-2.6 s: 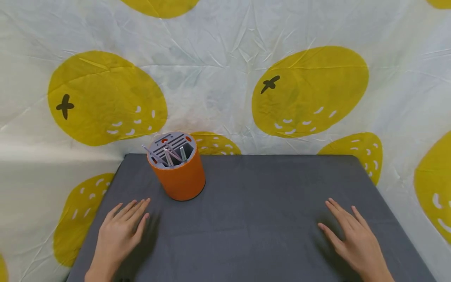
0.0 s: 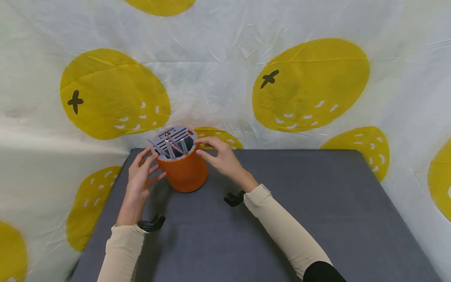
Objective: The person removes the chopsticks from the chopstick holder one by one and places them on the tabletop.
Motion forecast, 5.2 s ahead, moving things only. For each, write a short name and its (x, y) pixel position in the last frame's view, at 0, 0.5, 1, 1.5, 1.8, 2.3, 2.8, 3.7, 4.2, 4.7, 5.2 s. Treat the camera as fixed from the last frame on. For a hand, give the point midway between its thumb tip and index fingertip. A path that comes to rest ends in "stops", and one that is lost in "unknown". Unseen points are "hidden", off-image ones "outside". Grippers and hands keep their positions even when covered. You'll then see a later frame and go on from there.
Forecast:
pale green chopstick: (184, 146) (184, 146) (189, 144) (196, 130) (212, 117) (219, 132) (217, 162) (224, 185) stops
right hand: (199, 149) (190, 152) (191, 145) (200, 131) (220, 112) (228, 121) (222, 147) (226, 174) (227, 174) (220, 164) (200, 150)

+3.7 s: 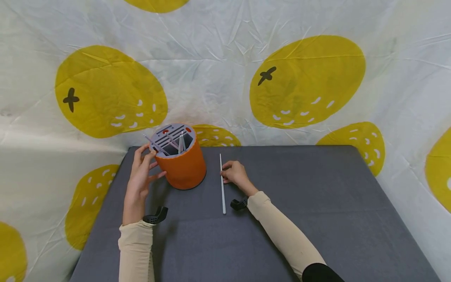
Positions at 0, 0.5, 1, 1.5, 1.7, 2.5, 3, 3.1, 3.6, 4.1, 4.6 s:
light blue chopstick: hidden hidden (180, 145) (180, 145) (180, 145) (180, 145) (183, 144) (185, 142) (195, 137) (214, 133) (231, 138)
right hand: (225, 171) (225, 172) (218, 162) (199, 149) (194, 148) (187, 149) (190, 144) (191, 143) (198, 137) (224, 130) (249, 134)

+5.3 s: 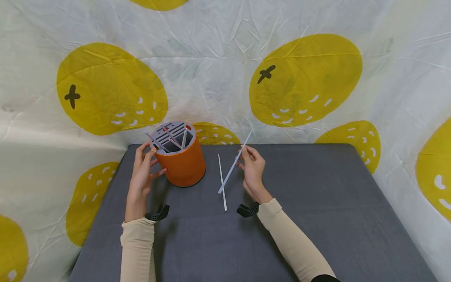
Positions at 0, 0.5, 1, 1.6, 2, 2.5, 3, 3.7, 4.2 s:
light blue chopstick: (235, 162) (233, 177) (231, 181) stops
right hand: (246, 147) (236, 163) (234, 168) (233, 170) (231, 168) (216, 157) (201, 147) (188, 144) (188, 138)

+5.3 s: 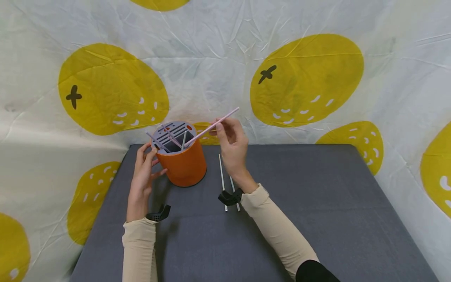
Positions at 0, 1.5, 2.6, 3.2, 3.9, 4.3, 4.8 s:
pink chopstick: (211, 128) (245, 163) (236, 184) stops
right hand: (221, 123) (250, 148) (242, 169) (239, 166) (239, 165) (234, 159) (209, 147)

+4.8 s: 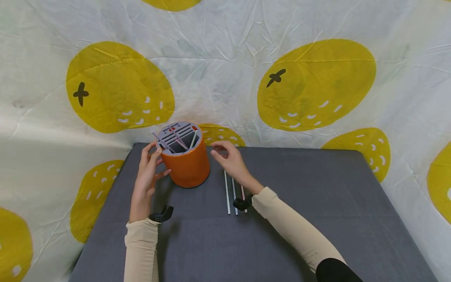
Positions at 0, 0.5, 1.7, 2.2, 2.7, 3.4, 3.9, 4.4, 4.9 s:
pale green chopstick: (193, 139) (194, 140) (217, 129) (240, 135) (257, 155) (256, 180) (251, 180) (249, 183) (249, 183)
right hand: (215, 148) (196, 146) (230, 123) (255, 124) (267, 140) (258, 164) (252, 166) stops

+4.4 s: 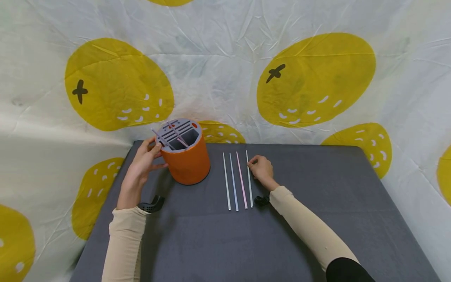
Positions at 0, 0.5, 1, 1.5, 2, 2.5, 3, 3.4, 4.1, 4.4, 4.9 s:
pale green chopstick: (249, 179) (249, 180) (249, 163) stops
pink chopstick: (181, 139) (181, 139) (181, 139) (181, 139) (181, 139) (182, 139) (192, 130) (211, 118) (239, 136) (251, 156) (260, 175)
right hand: (253, 163) (253, 162) (233, 153) (213, 145) (191, 145) (190, 146) (195, 129) (219, 112) (253, 121) (260, 139) (264, 159)

